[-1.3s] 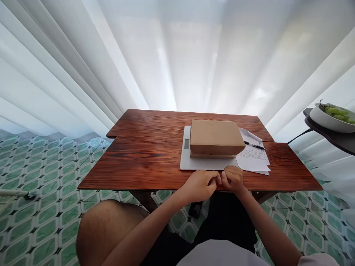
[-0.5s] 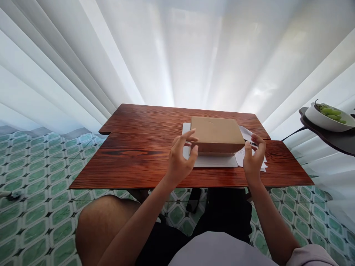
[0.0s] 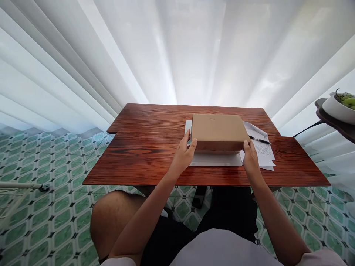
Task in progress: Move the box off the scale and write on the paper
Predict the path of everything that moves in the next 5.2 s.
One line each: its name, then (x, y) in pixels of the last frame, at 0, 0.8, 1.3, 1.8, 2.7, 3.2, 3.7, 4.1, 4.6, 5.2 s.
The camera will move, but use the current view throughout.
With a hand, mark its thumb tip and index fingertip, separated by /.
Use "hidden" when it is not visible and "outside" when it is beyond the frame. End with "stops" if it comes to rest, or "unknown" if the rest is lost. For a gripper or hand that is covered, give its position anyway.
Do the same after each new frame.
brown cardboard box: (219, 133) (220, 134) (220, 131) (209, 124) (157, 122) (152, 129) (151, 132) (151, 134) stops
left hand: (196, 139)/(189, 129) (197, 139)/(194, 130) (195, 138)/(192, 129) (183, 133)/(182, 122) (120, 126)/(126, 118) (115, 129)/(123, 126) (115, 133)/(127, 136) (117, 137)/(126, 138) (118, 139)/(126, 141) (127, 137)/(127, 121)
right hand: (246, 140)/(244, 133) (250, 139)/(243, 135) (250, 137)/(243, 131) (241, 129)/(233, 126) (190, 126)/(187, 124) (180, 133)/(178, 131) unknown

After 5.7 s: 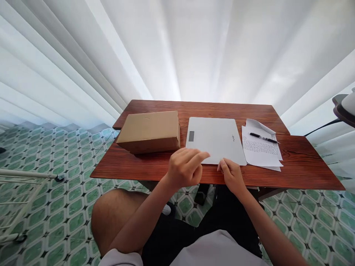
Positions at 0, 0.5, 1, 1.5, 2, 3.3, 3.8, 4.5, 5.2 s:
black pen: (264, 138) (264, 138) (264, 138) (264, 138) (258, 137) (290, 151) (298, 153) (285, 151) (284, 151)
left hand: (195, 159)/(208, 157) (225, 187)/(222, 188) (227, 185)/(224, 187) (233, 189)/(225, 191) (249, 188)/(255, 186) (271, 184)/(280, 179) (271, 184)/(279, 179) (269, 180)/(272, 172) (269, 180)/(268, 175)
right hand: (220, 159)/(220, 172) (235, 164)/(236, 180) (232, 166)/(241, 180) (274, 137)/(272, 135) (270, 141)/(269, 138) (266, 144)/(266, 151) (278, 140)/(275, 148) (263, 144)/(266, 152) (262, 144)/(265, 153)

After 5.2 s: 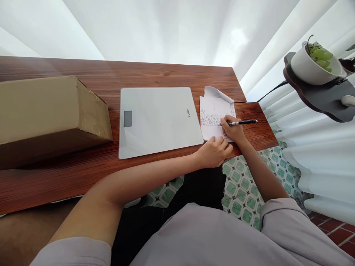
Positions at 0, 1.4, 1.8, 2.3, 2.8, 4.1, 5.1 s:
black pen: (240, 123) (241, 122) (240, 122) (241, 121) (248, 122) (221, 110) (221, 116)
left hand: (226, 154)/(226, 148) (226, 154)/(225, 149) (225, 154)/(225, 149) (225, 154)/(224, 149) (225, 154)/(224, 149) (229, 159)/(230, 155) (194, 202)/(197, 205)
right hand: (220, 118)/(223, 126) (222, 117)/(224, 126) (221, 117)/(224, 126) (223, 118)/(224, 126) (234, 111)/(233, 121) (233, 114)/(231, 112) (241, 112)/(233, 117)

